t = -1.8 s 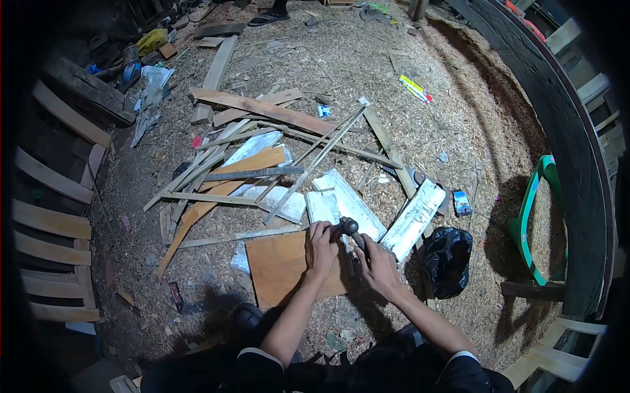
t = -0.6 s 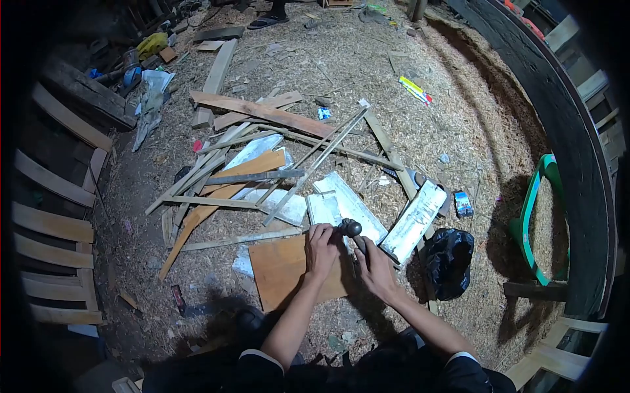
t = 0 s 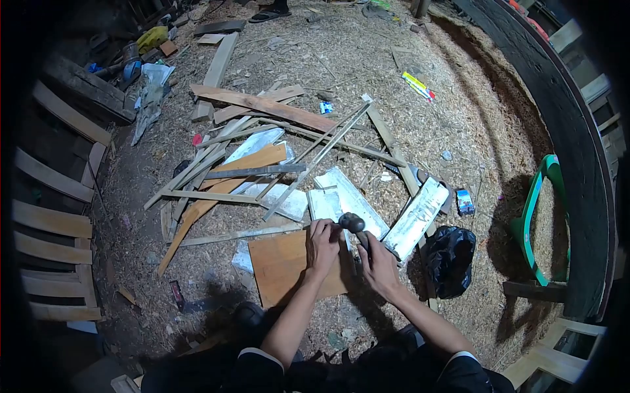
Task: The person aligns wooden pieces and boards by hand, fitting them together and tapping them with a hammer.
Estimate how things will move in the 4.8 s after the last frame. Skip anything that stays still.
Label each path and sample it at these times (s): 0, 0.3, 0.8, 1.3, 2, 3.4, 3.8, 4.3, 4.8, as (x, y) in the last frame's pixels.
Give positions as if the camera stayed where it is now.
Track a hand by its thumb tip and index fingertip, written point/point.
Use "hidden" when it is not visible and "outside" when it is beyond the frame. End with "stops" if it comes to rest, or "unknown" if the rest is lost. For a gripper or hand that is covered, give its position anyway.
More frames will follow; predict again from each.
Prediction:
ball-peen hammer: (362, 239) (359, 240) (368, 231) (368, 228) (340, 217) (340, 213) (348, 220) (346, 221) (335, 216)
square brown wooden board: (298, 265) (298, 265) (301, 264) (291, 250) stops
left hand: (338, 232)/(335, 227) (337, 233)/(335, 228) (350, 275)/(332, 230) (342, 254)/(317, 212) (319, 229)/(317, 208) (319, 229)/(313, 208) (322, 221)/(318, 214) (324, 218)/(323, 207) (320, 219)/(320, 212)
right hand: (363, 246)/(368, 230) (358, 248)/(363, 233) (366, 238)/(371, 226) (367, 236)/(372, 224) (339, 226)/(345, 210) (337, 224)/(344, 203) (346, 230)/(352, 212) (345, 230)/(351, 212) (335, 228)/(340, 208)

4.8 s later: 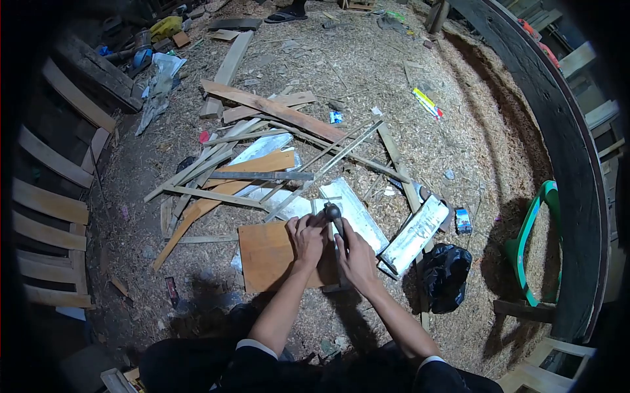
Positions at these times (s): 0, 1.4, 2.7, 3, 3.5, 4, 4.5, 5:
ball-peen hammer: (340, 228) (341, 229) (346, 233) (348, 229) (350, 237) (350, 234) (348, 233) (354, 234)
left hand: (323, 228)/(324, 221) (316, 238)/(312, 217) (316, 237)/(311, 215) stops

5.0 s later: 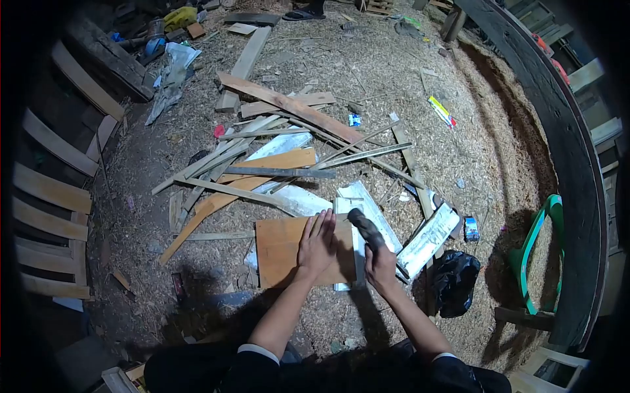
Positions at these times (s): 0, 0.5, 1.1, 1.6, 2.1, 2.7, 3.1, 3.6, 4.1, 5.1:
ball-peen hammer: (373, 238) (363, 234) (377, 235) (362, 232) (372, 224) (372, 226) (368, 228) (380, 220) (391, 240) (399, 257)
left hand: (335, 238)/(331, 214) (336, 240)/(334, 216) (336, 236)/(333, 211) (335, 234)/(335, 210) (337, 229)/(336, 206) (335, 230)/(336, 206) (338, 229)/(340, 207) (338, 224)/(338, 204) (358, 222)/(350, 209) (351, 252)/(343, 232)
right hand: (366, 247)/(372, 231) (362, 243)/(368, 225) (368, 243)/(376, 225) (364, 242)/(366, 225) (369, 232)/(375, 216) (365, 233)/(371, 218) (363, 235)/(369, 220) (375, 225)/(379, 219) (388, 247)/(394, 240) (393, 258)/(401, 251)

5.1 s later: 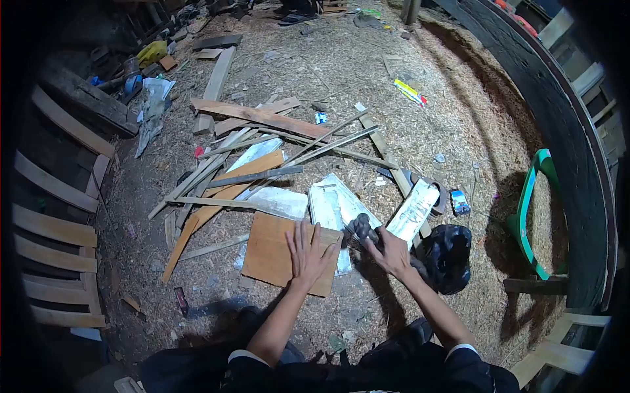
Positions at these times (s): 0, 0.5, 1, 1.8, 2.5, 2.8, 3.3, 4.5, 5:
ball-peen hammer: (377, 241) (364, 274) (362, 271) (364, 253) (363, 253) (363, 251) (358, 263) (359, 232) (359, 233)
square brown wooden board: (291, 254) (288, 241) (287, 239) (288, 237) (289, 238) (289, 238) (289, 238) (290, 244) (289, 245)
left hand: (330, 243)/(318, 224) (315, 238)/(316, 219) (315, 235)/(316, 216) (316, 231)/(314, 212) (317, 231)/(312, 211) unknown
right hand: (370, 242)/(379, 234) (350, 289)/(350, 276) (350, 283)/(348, 271) (348, 263)/(351, 251) (347, 263)/(349, 252) (347, 258)/(351, 246) (343, 268)/(346, 257) (353, 234)/(358, 228) (356, 239)/(361, 226)

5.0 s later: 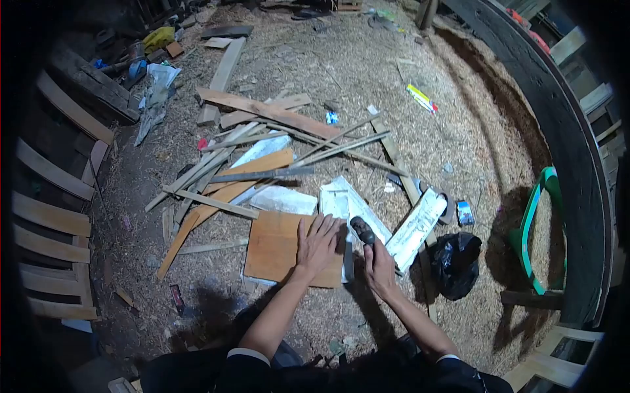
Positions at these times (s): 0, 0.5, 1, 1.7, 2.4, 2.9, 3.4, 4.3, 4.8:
ball-peen hammer: (368, 241) (363, 241) (361, 238) (366, 238) (367, 226) (356, 234) (360, 224) (363, 224) (363, 230)
square brown wooden board: (294, 249) (295, 250) (294, 249) (294, 248) (296, 248) (291, 244) (293, 240) (293, 234) (292, 226)
right hand: (366, 247)/(371, 233) (363, 246)/(366, 233) (360, 243)/(362, 232) (363, 243)/(366, 234) (364, 232)/(367, 218) (354, 235)/(357, 224) (358, 230)/(363, 216) (362, 228)/(367, 213) (360, 229)/(365, 224)

